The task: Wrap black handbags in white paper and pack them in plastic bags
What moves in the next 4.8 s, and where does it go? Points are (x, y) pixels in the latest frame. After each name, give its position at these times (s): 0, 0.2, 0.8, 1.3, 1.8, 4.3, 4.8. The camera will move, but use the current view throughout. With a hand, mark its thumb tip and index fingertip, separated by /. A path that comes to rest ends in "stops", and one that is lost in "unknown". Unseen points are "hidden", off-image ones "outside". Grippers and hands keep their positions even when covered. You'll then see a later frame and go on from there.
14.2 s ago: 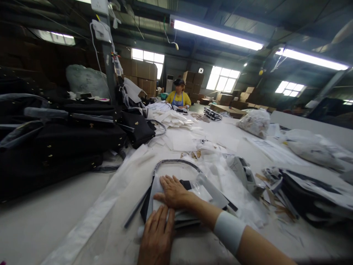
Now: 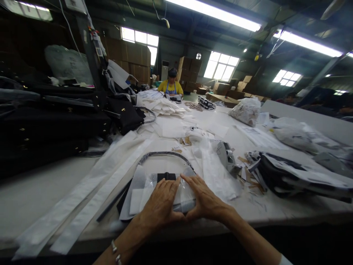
left hand: (181, 216)/(181, 179) (181, 215)/(184, 182) (173, 221)/(173, 183) (118, 186)/(125, 176) (121, 176)/(126, 166) (149, 193)/(151, 179) (143, 187)/(146, 178)
right hand: (185, 219)/(181, 176) (184, 217)/(181, 180) (181, 218)/(181, 180) (172, 213)/(171, 182) (178, 195)/(171, 182) (176, 138)/(176, 141) (176, 150)/(178, 151)

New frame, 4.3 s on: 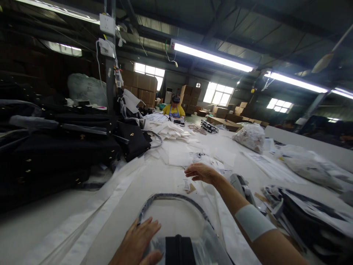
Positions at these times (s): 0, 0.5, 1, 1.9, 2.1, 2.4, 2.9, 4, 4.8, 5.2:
brown hang tag with string: (190, 188) (189, 188) hidden hidden hidden hidden hidden hidden hidden (178, 243)
left hand: (157, 251)/(160, 226) (151, 241)/(155, 226) (153, 242)/(157, 226) (164, 226)/(167, 220) (164, 227)/(168, 220) (162, 225)/(165, 219) (159, 226)/(163, 219) (130, 213)/(134, 223) (153, 212)/(153, 222) (138, 201)/(141, 209)
right hand: (187, 170)/(187, 173) (186, 182)/(188, 184) (182, 181)/(183, 181) (181, 191)/(183, 191) (179, 192)/(181, 191) (180, 190)/(183, 189) (177, 185)/(177, 184) (130, 252)/(138, 242) (168, 200)/(166, 200) (172, 189)/(169, 187)

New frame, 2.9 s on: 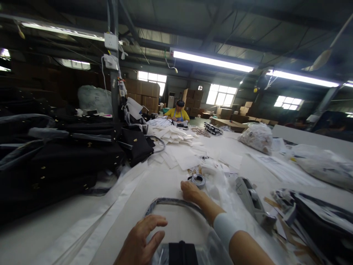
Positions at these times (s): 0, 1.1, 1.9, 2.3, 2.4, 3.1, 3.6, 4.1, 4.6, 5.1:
brown hang tag with string: hidden hidden hidden (178, 248) (178, 226) (160, 227) (166, 224) (155, 210) (146, 211) (141, 219)
left hand: (161, 231)/(165, 224) (132, 217)/(136, 228) (154, 217)/(155, 227) (141, 206)/(144, 214) (139, 213)/(140, 221) (145, 212)/(149, 209) (141, 208)/(140, 214) (140, 205)/(137, 213) (145, 207)/(141, 214) (142, 205)/(142, 211)
right hand: (180, 190)/(180, 188) (131, 255)/(139, 246) (166, 204)/(165, 204) (172, 193)/(170, 192) (167, 201)/(166, 200) (149, 216)/(150, 220) (161, 218)/(154, 216) (161, 215)/(162, 212) (147, 209)/(146, 213) (144, 218)/(143, 221)

